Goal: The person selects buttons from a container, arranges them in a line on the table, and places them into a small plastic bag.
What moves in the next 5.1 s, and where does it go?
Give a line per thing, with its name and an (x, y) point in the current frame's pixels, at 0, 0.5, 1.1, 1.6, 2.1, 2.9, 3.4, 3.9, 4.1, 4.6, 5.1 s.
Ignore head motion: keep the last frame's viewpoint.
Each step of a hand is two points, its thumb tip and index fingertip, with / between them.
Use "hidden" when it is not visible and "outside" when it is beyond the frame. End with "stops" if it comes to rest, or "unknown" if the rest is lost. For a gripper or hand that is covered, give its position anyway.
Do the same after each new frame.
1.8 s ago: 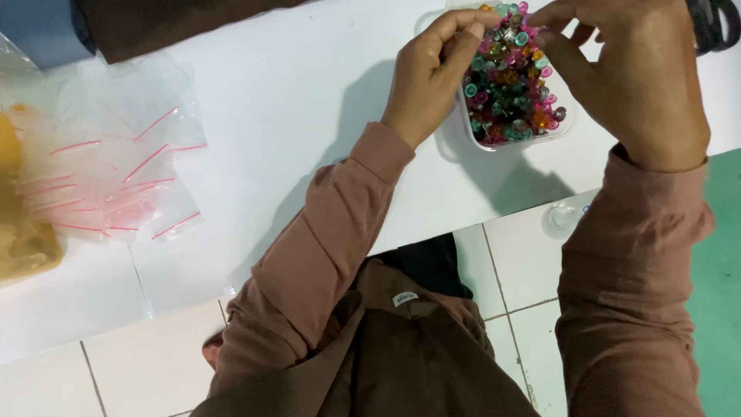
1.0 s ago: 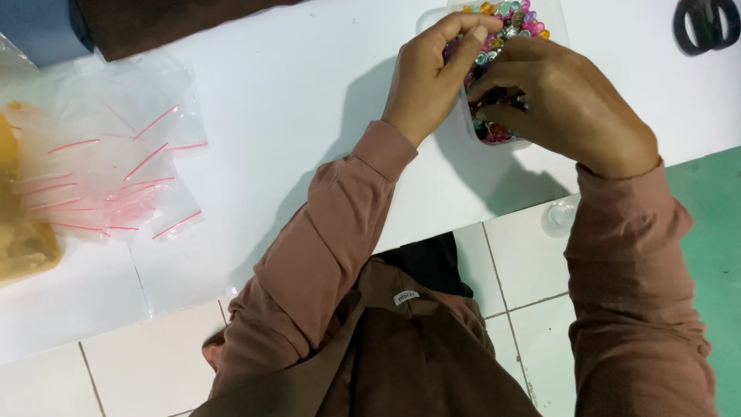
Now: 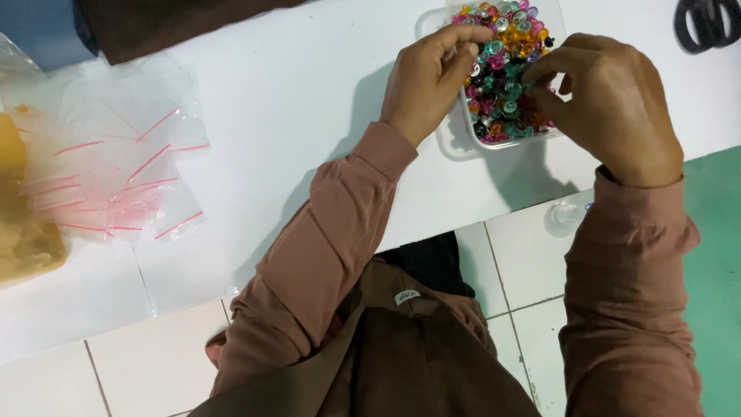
left hand: (470, 48)/(492, 38) (467, 55)/(491, 37) (466, 56)/(489, 34) (465, 55)/(478, 9) (463, 42)/(471, 4) stops
right hand: (538, 92)/(527, 80) (515, 110)/(507, 93) (537, 39)/(521, 27) (530, 59)/(507, 35) (498, 96)/(481, 75) (510, 85)/(477, 66) (538, 56)/(508, 44) (517, 55)/(492, 44) (519, 49)/(495, 36) (520, 49)/(496, 41) (480, 72)/(473, 65)

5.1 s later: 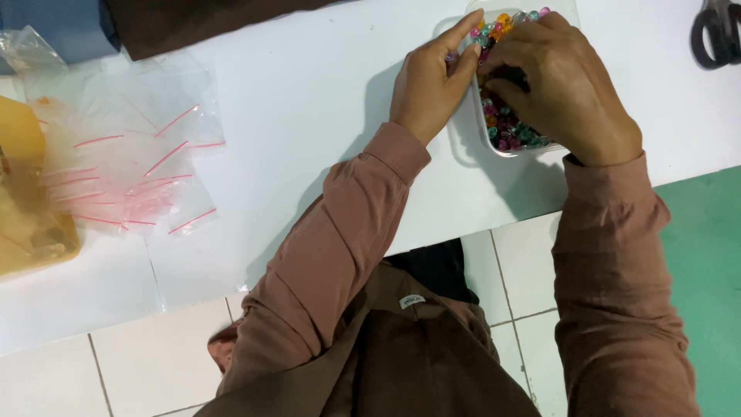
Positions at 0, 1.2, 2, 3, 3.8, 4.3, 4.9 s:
left hand: (475, 49)/(482, 11) (475, 51)/(481, 13) (489, 34)/(516, 9) (306, 86)/(330, 53) (394, 115)/(415, 90) (467, 76)/(494, 42) (491, 86)/(500, 54)
right hand: (494, 80)/(487, 73) (494, 70)/(490, 69) (529, 52)/(530, 37) (325, 122)/(314, 80) (501, 47)/(495, 34) (493, 70)/(488, 78) (499, 83)/(504, 67)

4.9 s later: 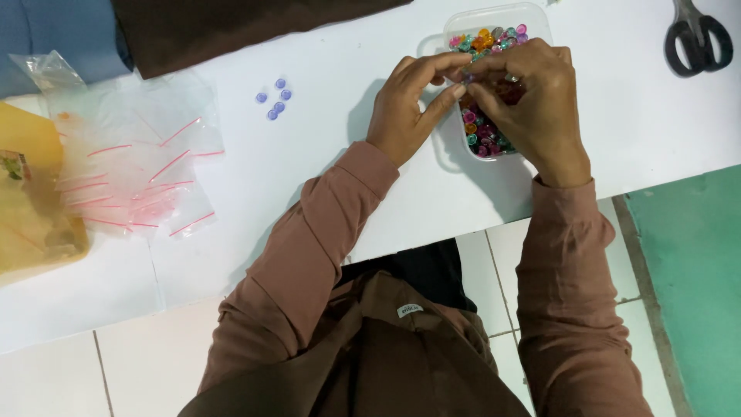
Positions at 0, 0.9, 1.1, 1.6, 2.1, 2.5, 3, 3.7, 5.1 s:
left hand: (460, 90)/(467, 60) (475, 124)/(484, 107) (475, 124)/(485, 110) (475, 126)/(483, 108) (471, 123)/(482, 107) (475, 124)/(483, 106) (444, 139)/(452, 122) (250, 120)/(232, 95) (466, 168)/(475, 155)
right hand: (470, 87)/(471, 71) (493, 107)/(484, 83) (533, 57)/(516, 47) (521, 50)/(509, 36) (528, 55)/(526, 53) (516, 68)/(515, 54) (509, 80)/(508, 62) (298, 141)/(271, 104) (502, 140)/(483, 130)

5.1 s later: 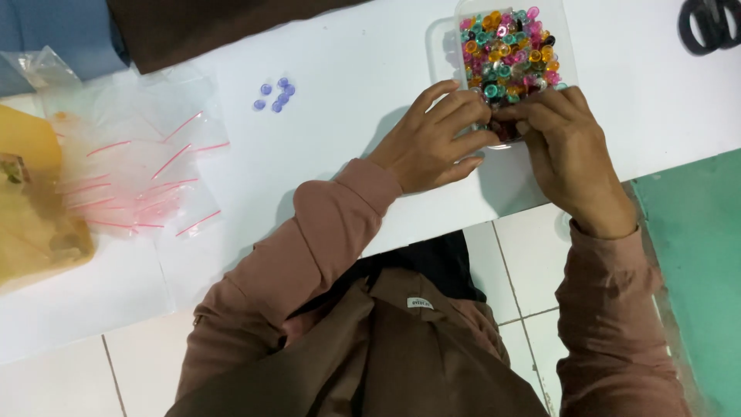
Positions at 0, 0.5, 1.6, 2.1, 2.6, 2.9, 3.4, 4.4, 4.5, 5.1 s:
right hand: (522, 121)/(502, 111) (567, 57)/(509, 41) (515, 77)/(481, 60) (554, 85)/(518, 78) (544, 55)/(500, 30) (542, 47)/(505, 36) (542, 85)/(497, 76) (509, 79)/(488, 76) (522, 81)/(495, 73) (551, 32)/(528, 33)

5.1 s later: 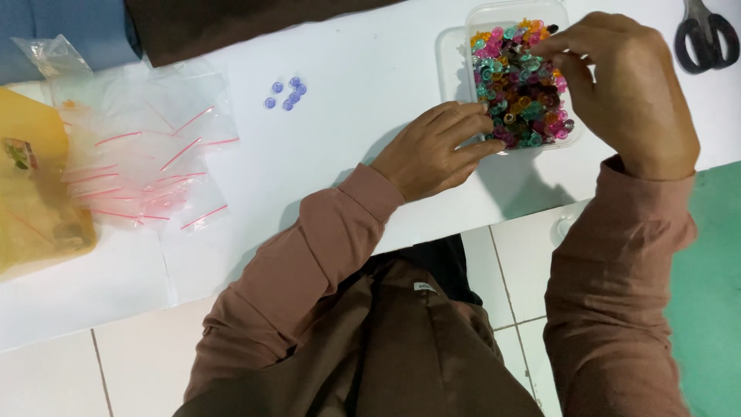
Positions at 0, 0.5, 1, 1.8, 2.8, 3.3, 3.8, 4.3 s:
purple translucent button: (301, 89) (301, 89) (301, 89) (301, 89) (301, 89) (307, 85) (314, 81) (317, 85)
purple translucent button: hidden (554, 44) (549, 50) (334, 87) (312, 76) hidden hidden hidden
left hand: (479, 155)/(500, 142) (478, 154)/(499, 142) (473, 157)/(498, 144) (337, 120)/(302, 52) (309, 117)/(283, 51) (309, 120)/(283, 51) (301, 118)/(282, 55) (303, 109)/(289, 63)
right hand: (561, 48)/(539, 48) (585, 55)/(570, 45) (563, 55)/(556, 43) (333, 85)/(328, 80) (323, 77)/(304, 70) (297, 98)/(283, 91) (314, 85)/(294, 75) (319, 93)/(292, 76)

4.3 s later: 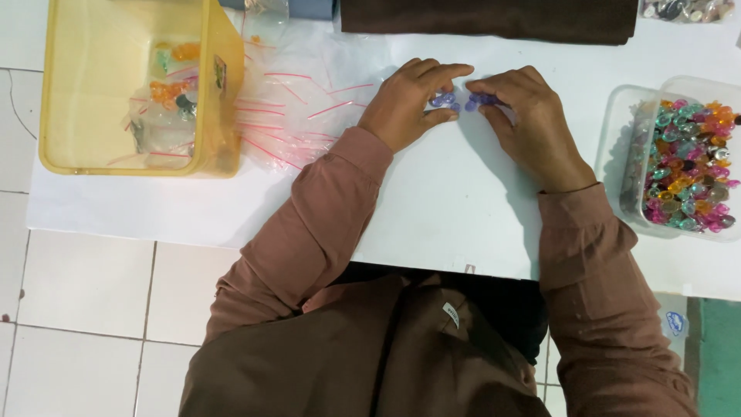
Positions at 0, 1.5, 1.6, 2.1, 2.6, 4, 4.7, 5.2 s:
left hand: (453, 116)/(470, 72) (452, 116)/(470, 77) (448, 103)/(469, 77) (442, 99)/(464, 85) (439, 108)/(465, 83) (449, 118)/(470, 89) (450, 119)/(470, 89) (449, 111)/(469, 80)
right hand: (483, 107)/(471, 85) (483, 121)/(478, 89) (483, 122)/(478, 89) (482, 121)/(476, 96) (480, 124)/(474, 98) (489, 104)/(492, 86) (475, 108)/(475, 89) (462, 121)/(459, 99)

